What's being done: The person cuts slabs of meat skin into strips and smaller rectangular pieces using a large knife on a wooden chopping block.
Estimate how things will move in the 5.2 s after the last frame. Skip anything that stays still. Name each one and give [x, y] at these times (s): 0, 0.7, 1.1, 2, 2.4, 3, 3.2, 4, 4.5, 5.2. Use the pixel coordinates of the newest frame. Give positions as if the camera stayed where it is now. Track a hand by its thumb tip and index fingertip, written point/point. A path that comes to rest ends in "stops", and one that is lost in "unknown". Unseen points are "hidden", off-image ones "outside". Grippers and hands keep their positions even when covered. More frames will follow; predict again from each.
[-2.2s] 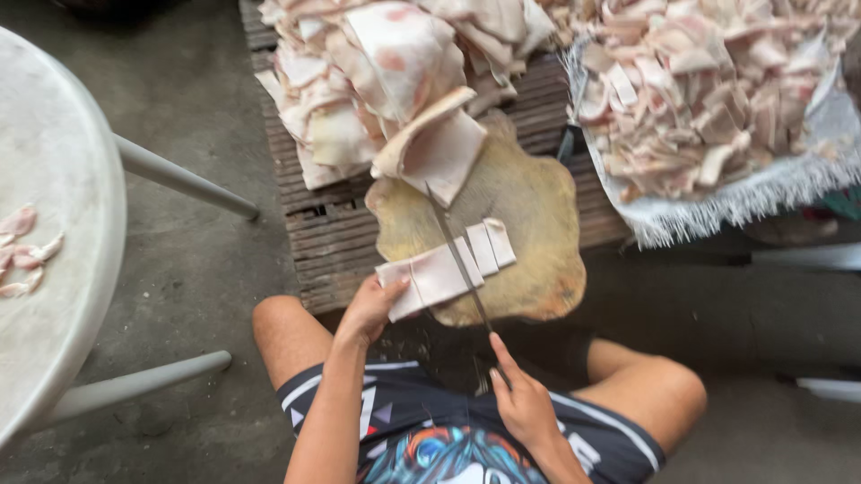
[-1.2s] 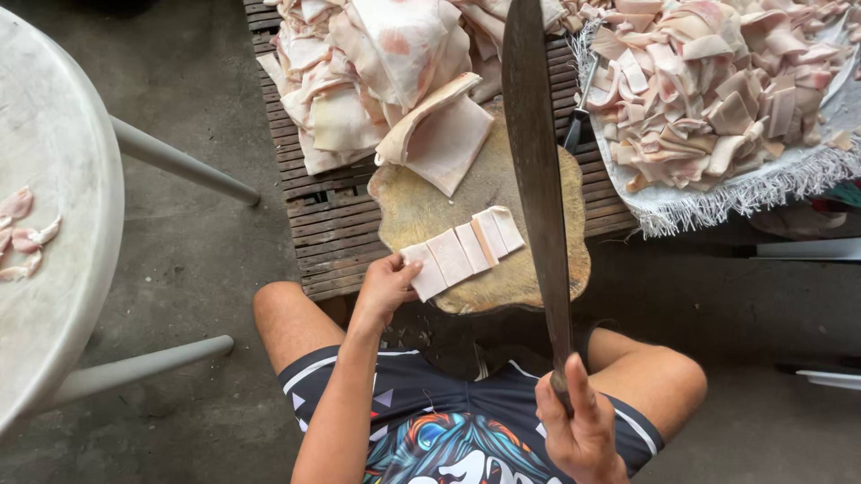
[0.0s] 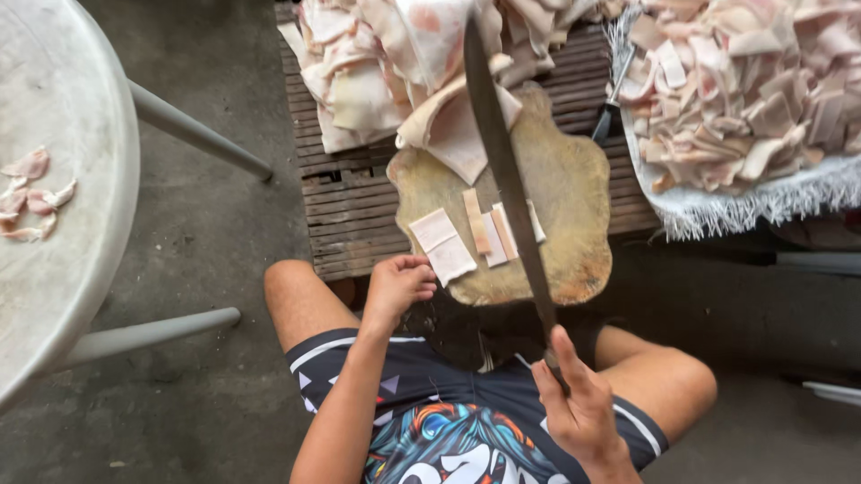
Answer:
large machete knife: [514, 202] [604, 236] [581, 259] [586, 252] [577, 250] [591, 247] [563, 255] [803, 189] [560, 241] [532, 234]
narrow scored piece of pork skin: [447, 246] [485, 245] [481, 238] hidden hidden hidden hidden hidden hidden hidden
square pork skin slab with red patch: [457, 128] [457, 128] [457, 128] [493, 121] [552, 105] [509, 233] [492, 243] [492, 243] [457, 242] [478, 237]
left hand: [424, 270]/[426, 265] [528, 233]/[471, 199] [486, 246]/[473, 218] [461, 130]/[436, 99] [525, 110]/[529, 98] [459, 235]/[454, 234] [462, 225]/[456, 216] [453, 228]/[454, 216] [432, 235]/[433, 222] [455, 226]/[457, 213]
right hand: [540, 373]/[560, 328] [578, 362]/[610, 320] [572, 368]/[594, 326] [578, 343]/[597, 308] [578, 330]/[594, 295] [580, 330]/[603, 292] [563, 337]/[580, 299] [629, 384]/[639, 372] [561, 326]/[572, 291] [540, 321]/[550, 282]

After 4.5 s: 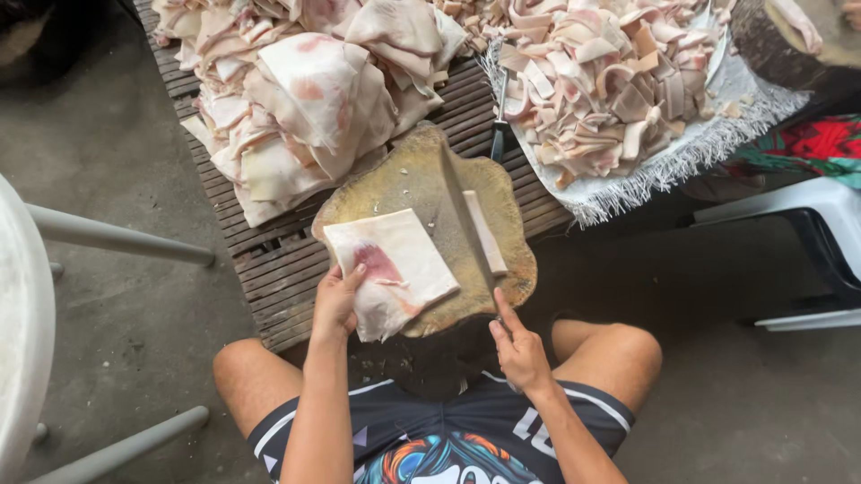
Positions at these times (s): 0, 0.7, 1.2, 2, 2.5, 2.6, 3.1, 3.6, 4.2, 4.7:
large machete knife: [478, 249] [445, 250] [443, 262] [449, 248] [561, 165] [628, 191] [466, 232] [429, 242] [450, 252] [444, 258]
square pork skin slab with red patch: [390, 269] [408, 260] [406, 266] [401, 270] [397, 265] [395, 268] [393, 270] [405, 261] [394, 252] [406, 258]
left hand: [364, 268]/[363, 256] [383, 255]/[384, 242] [383, 256]/[382, 245] [360, 283]/[343, 263] [351, 266]/[347, 258] [351, 262]/[345, 254] [362, 255]/[356, 248] [374, 253]/[372, 240] [371, 251]/[370, 241] [368, 259]/[369, 248]
right hand: [496, 328]/[500, 293] [469, 329]/[471, 290] [469, 336]/[470, 298] [484, 343]/[485, 307] [533, 374]/[538, 340] [518, 369]/[519, 347] [493, 328]/[497, 291] [471, 337]/[470, 295] [484, 342]/[485, 305] [474, 346]/[476, 307]

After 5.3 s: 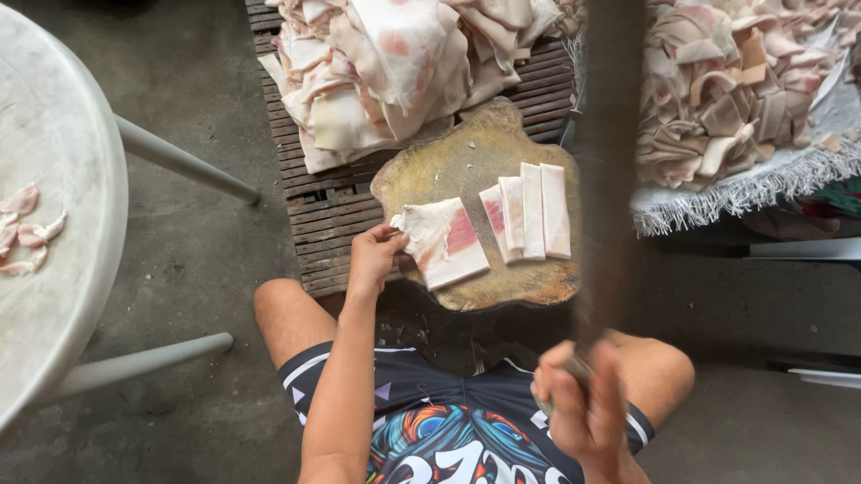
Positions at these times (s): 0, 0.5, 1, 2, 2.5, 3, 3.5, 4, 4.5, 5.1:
large machete knife: [608, 175] [482, 245] [439, 254] [624, 241] [592, 241] [569, 250] [568, 249] [560, 246] [533, 258] [532, 251]
square pork skin slab with red patch: [443, 242] [432, 246] [433, 248] [504, 222] [489, 193] [477, 207] [465, 199] [443, 188] [696, 100] [696, 100]
oblong pork skin slab with pink spots: [398, 38] [398, 38] [398, 38] [398, 38] [398, 38] [398, 38] [398, 38] [398, 38] [398, 38] [402, 14]
left hand: [405, 241]/[407, 235] [404, 233]/[402, 222] [404, 236]/[404, 232] [580, 224]/[514, 170] [510, 212]/[491, 165] [500, 205]/[499, 165] [485, 210]/[469, 175] [478, 175]/[467, 157] [454, 81]/[423, 43] [390, 17]/[395, 18]
right hand: [557, 381]/[567, 356] [500, 332]/[508, 292] [462, 338]/[464, 300] [586, 327]/[617, 300] [569, 327]/[596, 296] [561, 323]/[577, 289] [567, 323]/[582, 289] [573, 317]/[577, 283] [548, 340]/[557, 302] [552, 329]/[555, 293]

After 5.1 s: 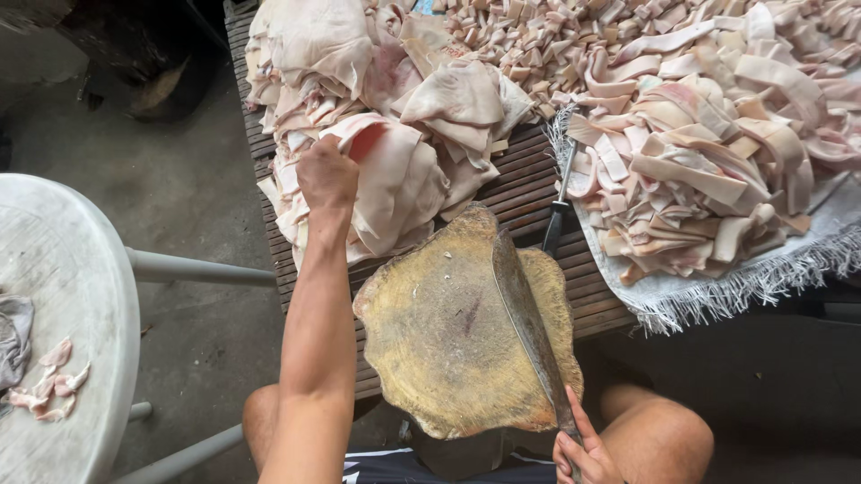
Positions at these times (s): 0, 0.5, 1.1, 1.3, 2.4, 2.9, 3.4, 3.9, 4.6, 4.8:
large machete knife: [535, 343] [542, 343] [489, 373] [498, 377] [513, 368] [478, 364] [698, 353] [510, 350] [689, 350] [468, 374]
oblong pork skin slab with pink spots: [352, 141] [453, 345] [449, 333] [454, 331] [442, 337] [438, 338] [440, 337] [437, 341] [441, 346] [439, 336]
left hand: [336, 153]/[342, 151] [381, 369]/[398, 350] [395, 336]/[384, 331] [400, 339]/[391, 327] [390, 342]/[387, 328] [389, 341]/[387, 328] [387, 339]/[386, 326] [391, 338]/[389, 324] [398, 344]/[396, 331] [400, 337]/[399, 326]
right hand: [562, 441]/[567, 391] [565, 428]/[568, 382] [522, 474]/[523, 432] [521, 471]/[526, 426] outside/[539, 472] outside/[510, 447] outside [528, 472]/[540, 425] outside [490, 472]/[495, 429]

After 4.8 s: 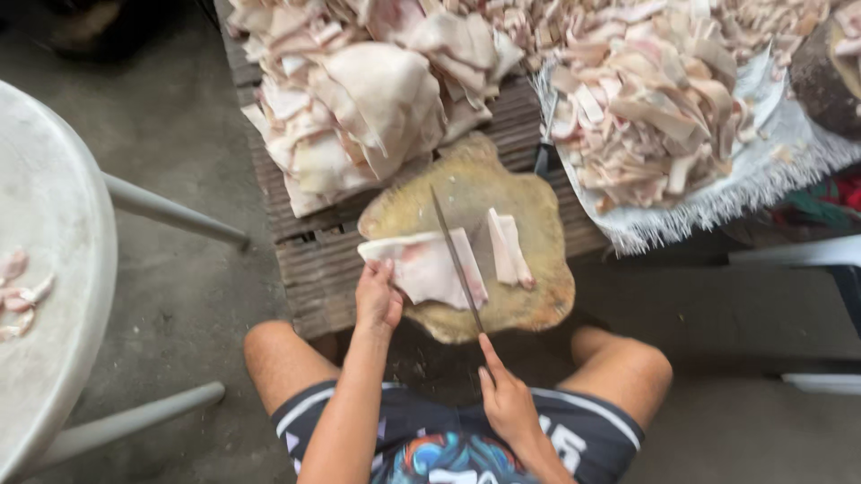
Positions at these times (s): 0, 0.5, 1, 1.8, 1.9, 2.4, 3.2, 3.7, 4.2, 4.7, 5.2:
large machete knife: [464, 282] [482, 274] [478, 278] [659, 199] [526, 264] [463, 272] [521, 222] [472, 244] [452, 289] [449, 299] [473, 294]
oblong pork skin slab with pink spots: [425, 266] [415, 265] [432, 280] [430, 274] [433, 279] [426, 285] [428, 280] [444, 258] [444, 258] [444, 258] [466, 251]
small tapered pork skin scrap: hidden hidden hidden hidden hidden hidden hidden hidden [429, 278] [434, 297] [455, 293]
left hand: [390, 263]/[389, 254] [383, 256]/[385, 248] [420, 262]/[411, 253] [404, 283]/[405, 288] [406, 281]/[407, 286] [411, 281]/[413, 285] [393, 282]/[396, 275] [409, 298]/[409, 290] [410, 292]/[404, 283] [431, 282]/[424, 266] [463, 301]/[455, 290]
right hand: [483, 365]/[487, 328] [499, 354]/[506, 317] [497, 362]/[502, 324] [537, 387]/[556, 357] [494, 365]/[498, 337] [490, 365]/[495, 324] [523, 410]/[553, 384] [503, 370]/[510, 322] [481, 375]/[482, 333] [484, 376]/[488, 338] [502, 389]/[508, 344]

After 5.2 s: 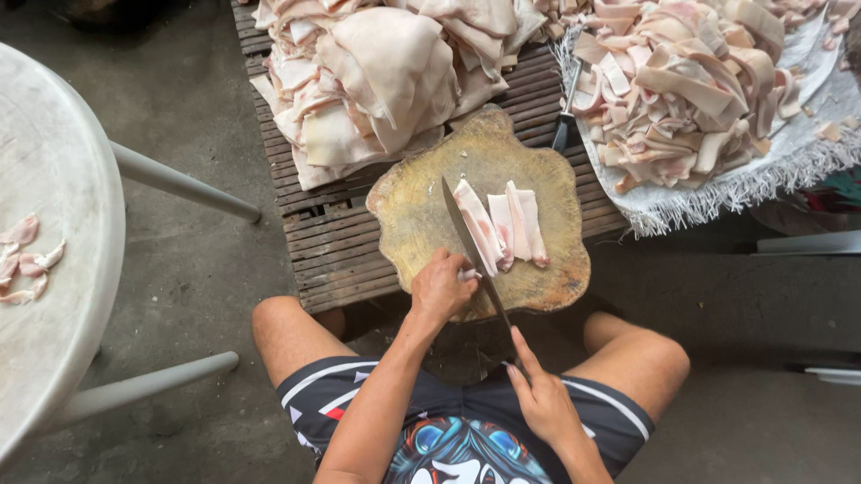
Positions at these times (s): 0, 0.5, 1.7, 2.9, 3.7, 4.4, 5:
large machete knife: [484, 276] [479, 263] [539, 256] [465, 270] [487, 278] [489, 241] [458, 266]
small tapered pork skin scrap: [467, 274] hidden [453, 278] [437, 277] stops
left hand: [475, 283]/[467, 271] [464, 290]/[463, 282] [425, 291]/[425, 274] [415, 299]/[414, 293] [428, 262]/[426, 266] [430, 296]/[420, 298] [424, 297]/[418, 295]
right hand: [510, 371]/[518, 327] [496, 335]/[503, 294] [541, 341]/[558, 300] [486, 359]/[493, 319] [499, 359]/[511, 320] [508, 323]/[515, 289] [479, 350]/[484, 315]

